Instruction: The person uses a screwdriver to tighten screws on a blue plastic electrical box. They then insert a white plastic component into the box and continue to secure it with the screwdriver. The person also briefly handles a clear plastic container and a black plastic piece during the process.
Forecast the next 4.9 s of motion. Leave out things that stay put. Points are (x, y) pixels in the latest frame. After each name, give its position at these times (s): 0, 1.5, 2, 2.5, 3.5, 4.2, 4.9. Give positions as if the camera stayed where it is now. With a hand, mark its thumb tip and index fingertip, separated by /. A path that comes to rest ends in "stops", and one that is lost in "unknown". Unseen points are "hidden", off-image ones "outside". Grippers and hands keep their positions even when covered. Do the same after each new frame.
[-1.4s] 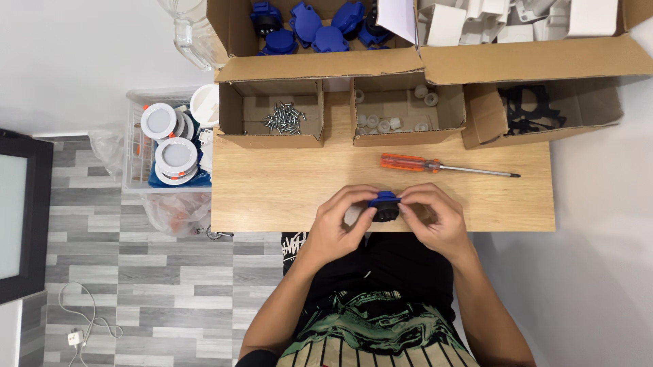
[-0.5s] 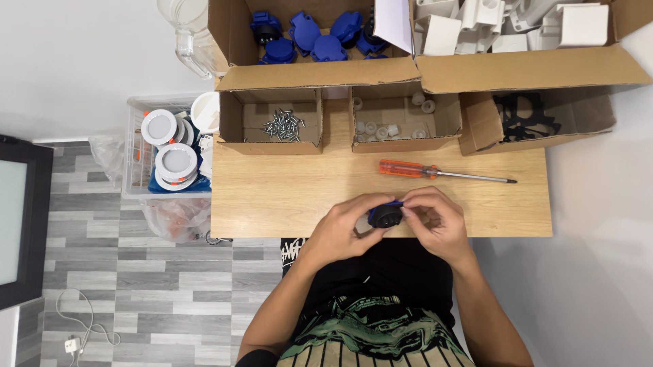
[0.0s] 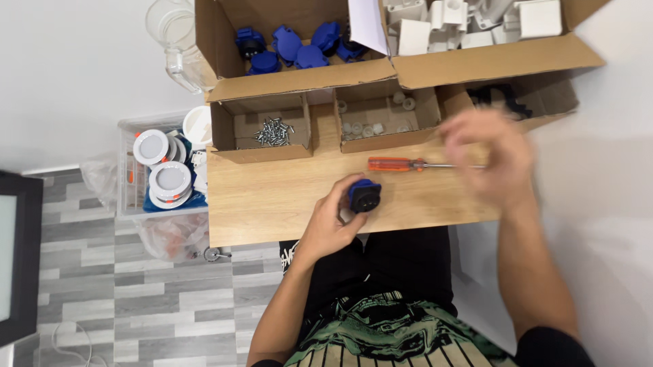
blue socket cover with black insert: (363, 196) (340, 190) (337, 187) (373, 201) (386, 208) stops
left hand: (365, 218)/(362, 175) (352, 210)/(333, 170) (349, 209)/(326, 166) (374, 219)/(364, 182) (392, 221)/(398, 195) (392, 230)/(394, 201) (385, 224)/(391, 197)
right hand: (443, 145)/(449, 147) (383, 223)/(390, 176) (378, 226)/(380, 189) (378, 228)/(380, 182) (377, 229)/(382, 179) (380, 225)/(382, 180) (358, 132)/(348, 122)

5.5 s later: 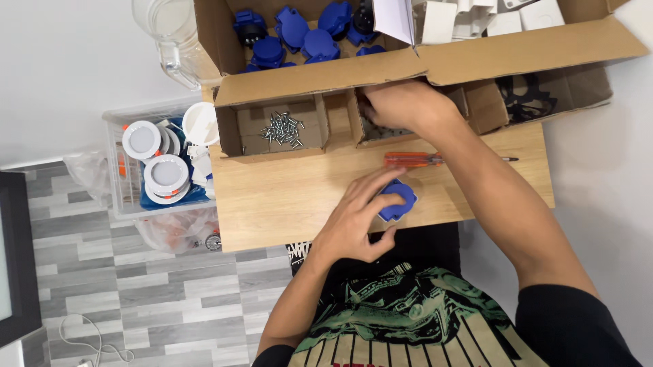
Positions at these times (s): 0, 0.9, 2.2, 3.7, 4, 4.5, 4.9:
blue socket cover with black insert: (396, 201) (400, 191) (402, 215) (379, 218) (375, 199) stops
white plastic socket housing: (393, 207) (399, 188) (408, 198) (379, 199) (375, 190) (375, 198) (375, 199)
small white plastic threaded cap: hidden (443, 191) (421, 212) (396, 200) hidden hidden hidden
orange-handled screwdriver: (434, 159) (434, 159) (434, 159) (434, 159) (418, 155) (478, 167) (435, 139)
left hand: (399, 230)/(407, 203) (411, 208)/(404, 180) (417, 227)/(401, 206) (395, 222)/(381, 213) (392, 207)/(372, 191) stops
right hand: (366, 106)/(371, 98) (439, 202)/(439, 191) (420, 215)/(421, 206) (392, 192)/(396, 208) (406, 171)/(410, 146) (459, 177)/(474, 154) (472, 126)/(485, 158)

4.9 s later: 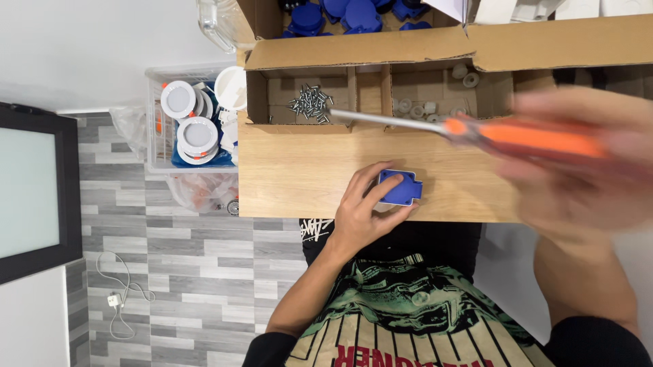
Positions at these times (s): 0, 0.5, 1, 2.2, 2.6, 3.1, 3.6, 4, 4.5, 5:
white plastic socket housing: (398, 189) (397, 189) (400, 192) (398, 197) (398, 197) (398, 197) (399, 197) (401, 200) stops
orange-handled screwdriver: (474, 133) (377, 97) (385, 97) (476, 153) (482, 180) (492, 187) (545, 194) (502, 157) (463, 164) (458, 165)
small silver screw: hidden hidden (337, 97) (337, 138) (350, 166) (363, 175) (406, 202) (435, 188) (435, 189) hidden
left hand: (417, 203)/(399, 178) (417, 202)/(399, 177) (420, 207)/(400, 178) (333, 162)/(322, 144) (354, 171)/(348, 160) (362, 180)/(363, 173) (410, 214)/(403, 186) (428, 215)/(419, 175) (426, 217)/(417, 176) (423, 216)/(413, 175)
right hand: (520, 123)/(529, 161) (377, 111)/(386, 83) (387, 113)/(395, 85) (512, 163)/(558, 158) (523, 195)/(566, 186) (533, 206)/(587, 193) (608, 211)/(594, 174) (506, 174)/(567, 102) (472, 175)/(473, 131) (417, 205)/(452, 130)

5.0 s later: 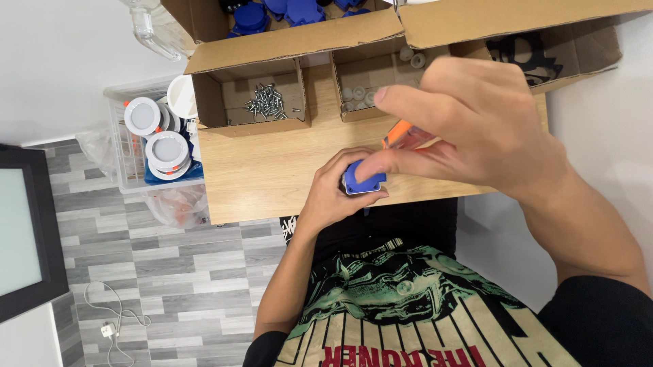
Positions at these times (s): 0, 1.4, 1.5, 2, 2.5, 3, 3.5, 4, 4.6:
orange-handled screwdriver: (400, 137) (387, 140) (393, 143) (387, 148) (387, 148) (403, 150) (409, 149) (410, 155) (397, 152)
right hand: (362, 181)/(381, 101) (381, 159)/(370, 114) (365, 167)/(368, 112) (389, 159)/(349, 126) (347, 150)/(363, 118) (401, 163)/(379, 125) (351, 169)/(389, 117) (415, 174)/(377, 138) (399, 175)/(376, 128)

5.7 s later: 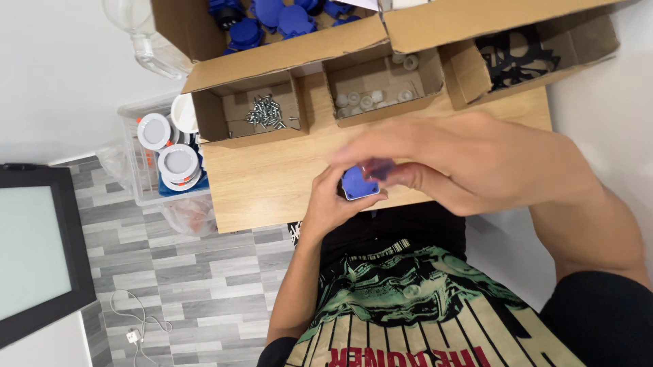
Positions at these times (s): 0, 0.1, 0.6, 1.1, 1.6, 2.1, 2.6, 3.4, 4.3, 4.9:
orange-handled screwdriver: (379, 170) (383, 171) (384, 170) (340, 142) (294, 114) (396, 111) (447, 150) (455, 170) (472, 185) (465, 171)
small silver screw: hidden hidden (285, 119) (285, 119) (285, 121) (287, 123) (328, 158) (333, 181) (343, 212) (382, 187)
left hand: (385, 199)/(364, 161) (385, 198)/(365, 165) (384, 197)/(366, 162) (387, 198)/(369, 162) (386, 197)/(367, 161) (350, 185)/(334, 152) (327, 177)/(324, 157) (331, 189)/(325, 183) (343, 219)/(340, 215) (371, 210)/(373, 184)
right hand: (392, 168)/(346, 152) (403, 160)/(356, 162) (389, 186)/(383, 151) unknown

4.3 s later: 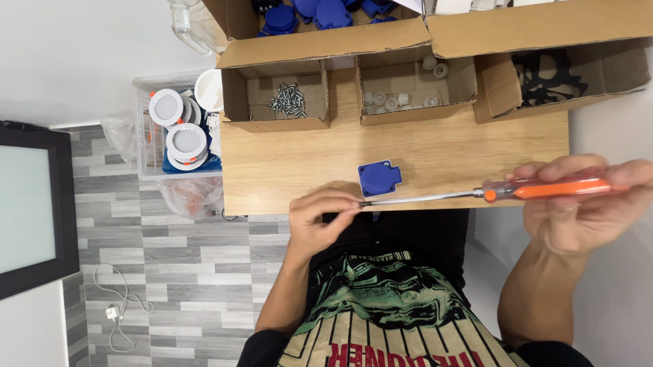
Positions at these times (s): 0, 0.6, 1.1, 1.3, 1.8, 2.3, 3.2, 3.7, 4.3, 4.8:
orange-handled screwdriver: (495, 192) (500, 172) (464, 156) (456, 155) (448, 168) (441, 163) (443, 158) (444, 176) (443, 170) (438, 156)
small silver screw: (358, 205) (406, 182) (406, 175) stops
left hand: (360, 210)/(359, 205) (388, 205)/(395, 179) (407, 208)/(395, 176) stops
right hand: (562, 198)/(607, 182) (522, 184)/(596, 131) (457, 166)/(505, 109) (464, 164)/(478, 111) (397, 177)/(431, 135) (436, 181)/(426, 157) (429, 182)/(432, 133) (390, 183)/(434, 153) (438, 191)/(437, 164) (414, 189)/(430, 123)

